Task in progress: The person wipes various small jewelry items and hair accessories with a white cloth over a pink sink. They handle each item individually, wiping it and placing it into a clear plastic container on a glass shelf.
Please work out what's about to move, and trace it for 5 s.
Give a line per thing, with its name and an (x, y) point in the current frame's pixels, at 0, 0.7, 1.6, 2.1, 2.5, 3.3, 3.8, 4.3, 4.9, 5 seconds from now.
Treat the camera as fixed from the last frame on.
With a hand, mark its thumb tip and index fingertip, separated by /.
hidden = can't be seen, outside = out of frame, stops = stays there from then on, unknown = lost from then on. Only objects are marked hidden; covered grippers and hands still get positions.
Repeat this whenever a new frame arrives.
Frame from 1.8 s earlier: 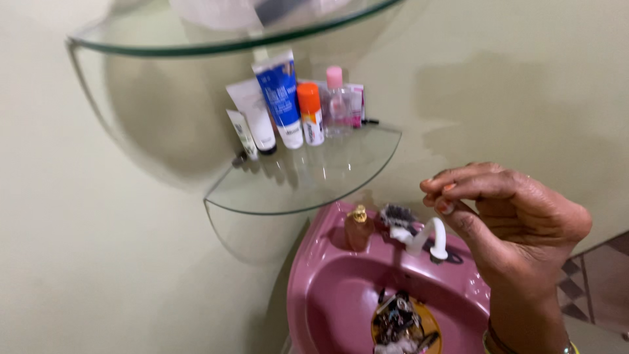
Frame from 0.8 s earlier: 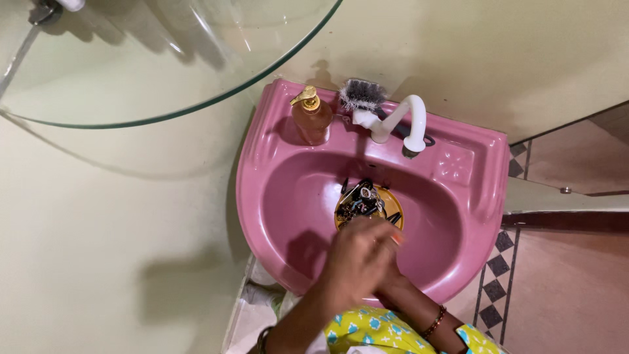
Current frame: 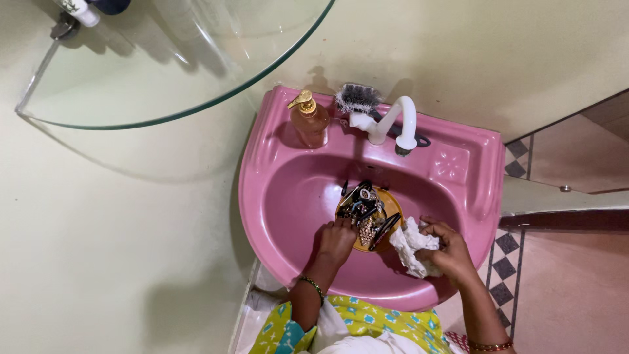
white cloth: (413, 246) (329, 226) (237, 261) (187, 301) (149, 338) (200, 315) (215, 291) (206, 302) (257, 286) (259, 276)
black studded hair claw clip: hidden (333, 226) (276, 230) (257, 242) (263, 240) (281, 230) (281, 237) (276, 247) (288, 242) (297, 241)
left hand: (343, 235)/(347, 231) (333, 225)/(337, 219) (266, 232)/(266, 223) (244, 232)/(243, 229) (252, 232)/(252, 226) (286, 245)/(284, 211) (290, 244)/(283, 219) (279, 247)/(267, 201) (287, 249)/(288, 216) (290, 246)/(290, 219)
right hand: (419, 256)/(420, 236) (359, 229)/(343, 205) (295, 212)/(287, 200) (277, 211)/(268, 201) (272, 252)/(268, 213) (284, 254)/(293, 232) (307, 249)/(293, 236) (304, 260)/(276, 249) (304, 224)/(308, 214) (313, 214)/(315, 206)

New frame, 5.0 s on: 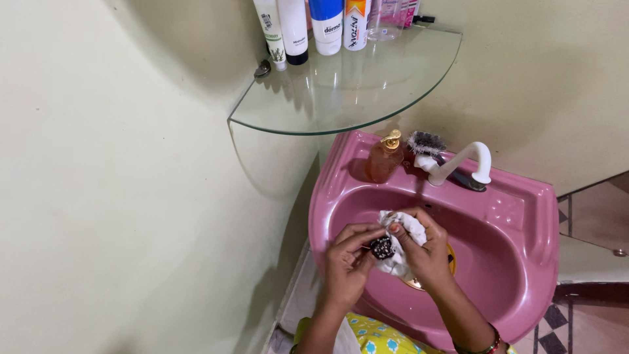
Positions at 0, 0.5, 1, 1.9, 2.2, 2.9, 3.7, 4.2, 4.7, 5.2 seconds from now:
white cloth: (400, 241) (393, 235) (402, 234) (400, 233) (378, 237) (396, 237) (395, 247) (379, 249) (381, 247) (380, 272)
black studded hair claw clip: (381, 247) (366, 237) (361, 245) (359, 240) (357, 239) (369, 247) (369, 244) (368, 247) stops
left hand: (373, 252)/(379, 226) (368, 250)/(364, 223) (362, 252)/(360, 227) (356, 245)/(350, 218) (356, 240)/(360, 221) (366, 249)/(366, 223) (369, 251)/(367, 230) (369, 261)/(357, 225) (370, 257)/(348, 224) (364, 254)/(359, 239)
right hand: (392, 227)/(392, 222) (389, 240)/(386, 223) (395, 238)/(392, 222) (391, 223)/(393, 214) (372, 230)/(370, 221) (388, 234)/(383, 221) (388, 247)/(387, 234) (383, 253)/(377, 237) (377, 247)/(376, 236) (371, 270)/(372, 261)

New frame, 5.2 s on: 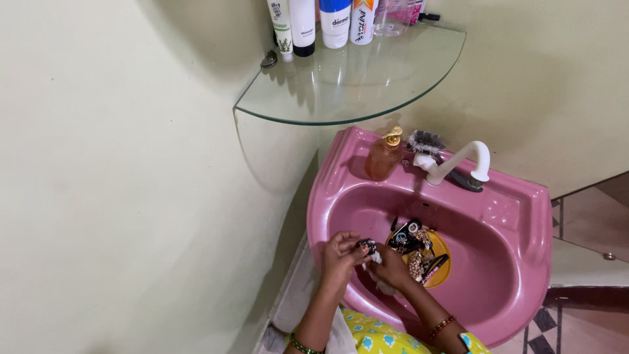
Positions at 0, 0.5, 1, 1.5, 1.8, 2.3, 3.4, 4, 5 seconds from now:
white cloth: (378, 267) (388, 280) (388, 280) hidden hidden hidden hidden hidden (384, 267)
black studded hair claw clip: (367, 247) (367, 248) (383, 244) (398, 233) (418, 218) (519, 148) hidden hidden hidden
left hand: (363, 249)/(358, 234) (363, 250)/(360, 240) (382, 251)/(377, 233) (392, 245)/(391, 221) (413, 237)/(410, 204) (493, 181)/(529, 120) unknown
right hand: (368, 265)/(370, 257) (378, 247)/(373, 243) (391, 246)/(387, 241) (414, 233)/(407, 228) (434, 216)/(425, 210) (548, 164)/(553, 142) unknown

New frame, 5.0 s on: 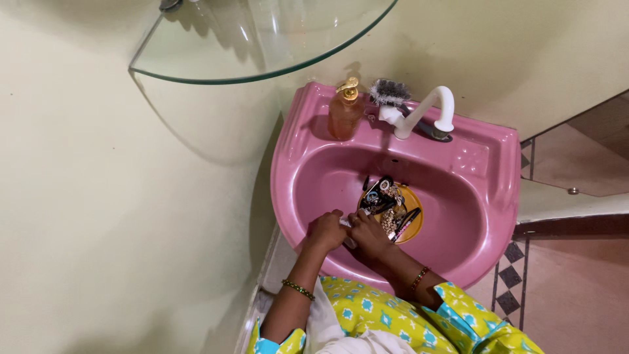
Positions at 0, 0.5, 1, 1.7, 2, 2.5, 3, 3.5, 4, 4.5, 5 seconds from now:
white cloth: (347, 232) (399, 210) (435, 220) (431, 220) (423, 217) (412, 205) (420, 219) (411, 230) (417, 209) (412, 217) (406, 227)
gold pearl-beaded hair clip: (388, 222) (389, 218) (389, 214) (388, 222) (388, 222) (380, 208) (381, 210) (387, 216) stops
left hand: (346, 229)/(341, 214) (379, 210)/(379, 204) (391, 225)/(379, 221) (386, 230)/(373, 219) (387, 228)/(380, 217) (379, 215)/(378, 203) (371, 216)/(376, 208) (378, 219)/(382, 213) (381, 219)/(384, 210) (387, 219)/(388, 209) (381, 216)/(383, 207)
right hand: (352, 245)/(342, 226) (397, 208)/(395, 188) (436, 216)/(438, 197) (432, 216)/(434, 197) (426, 212)/(426, 192) (414, 214)/(409, 189) (417, 216)/(408, 197) (403, 207)/(400, 209) (406, 207)/(407, 209) (408, 213)/(405, 212) (394, 221)/(392, 212)

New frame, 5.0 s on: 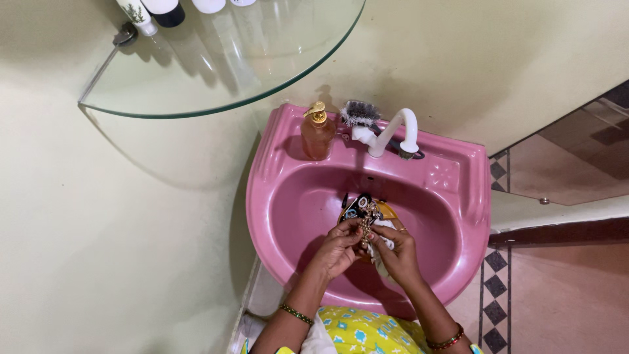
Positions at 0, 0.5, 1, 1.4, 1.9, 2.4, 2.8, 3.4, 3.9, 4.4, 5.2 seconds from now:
white cloth: (383, 242) (382, 235) (383, 243) (387, 252) (391, 245) (388, 249) (384, 239) (375, 261) (371, 262) stops
gold pearl-beaded hair clip: (366, 232) (368, 232) (365, 234) (365, 234) (365, 235) (367, 233) (354, 228) (357, 229) (355, 228) (345, 219) (356, 230)
left hand: (359, 232)/(361, 222) (361, 233)/(363, 224) (360, 232)/(362, 226) (361, 233)/(361, 227) (363, 234)/(364, 228) (374, 238)/(374, 219) (350, 216)/(362, 224) (356, 223)/(361, 216) (353, 223)/(360, 214) (341, 217)/(348, 206) (361, 230)/(367, 216)
right hand: (370, 236)/(369, 227) (372, 241)/(372, 237) (373, 233)/(371, 229) (384, 228)/(377, 231) (382, 231)/(381, 232) (383, 227)/(379, 231) (373, 240)/(371, 231) (368, 233)/(365, 232) (369, 233)/(365, 234) (368, 239)/(363, 241) (368, 230)/(364, 234)

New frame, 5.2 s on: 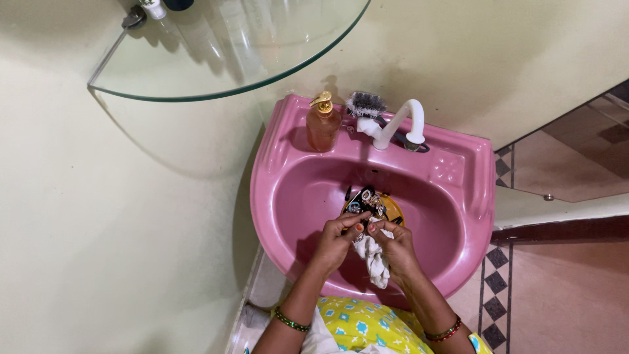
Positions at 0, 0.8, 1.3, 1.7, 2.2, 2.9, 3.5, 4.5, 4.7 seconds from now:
white cloth: (372, 256) (393, 257) (339, 223) (329, 232) (328, 242) (334, 221) (306, 177) (251, 172) (273, 157)
gold pearl-beaded hair clip: (359, 225) (340, 218) (334, 215) (330, 213) (322, 215) (319, 229) (250, 169) (259, 172) (261, 172)
left hand: (364, 225)/(370, 211) (331, 209)/(348, 206) (324, 208)/(344, 207) (314, 209)/(334, 206) (306, 208)/(324, 202) (300, 200)/(318, 202) (253, 181)/(250, 167) stops
right hand: (371, 225)/(367, 229) (389, 236)/(383, 224) (343, 232)/(335, 219) (336, 244)/(324, 224) (332, 248)/(319, 226) (329, 234)/(316, 216) (296, 171)/(288, 145) (258, 178)/(223, 166) (278, 161)/(249, 145)

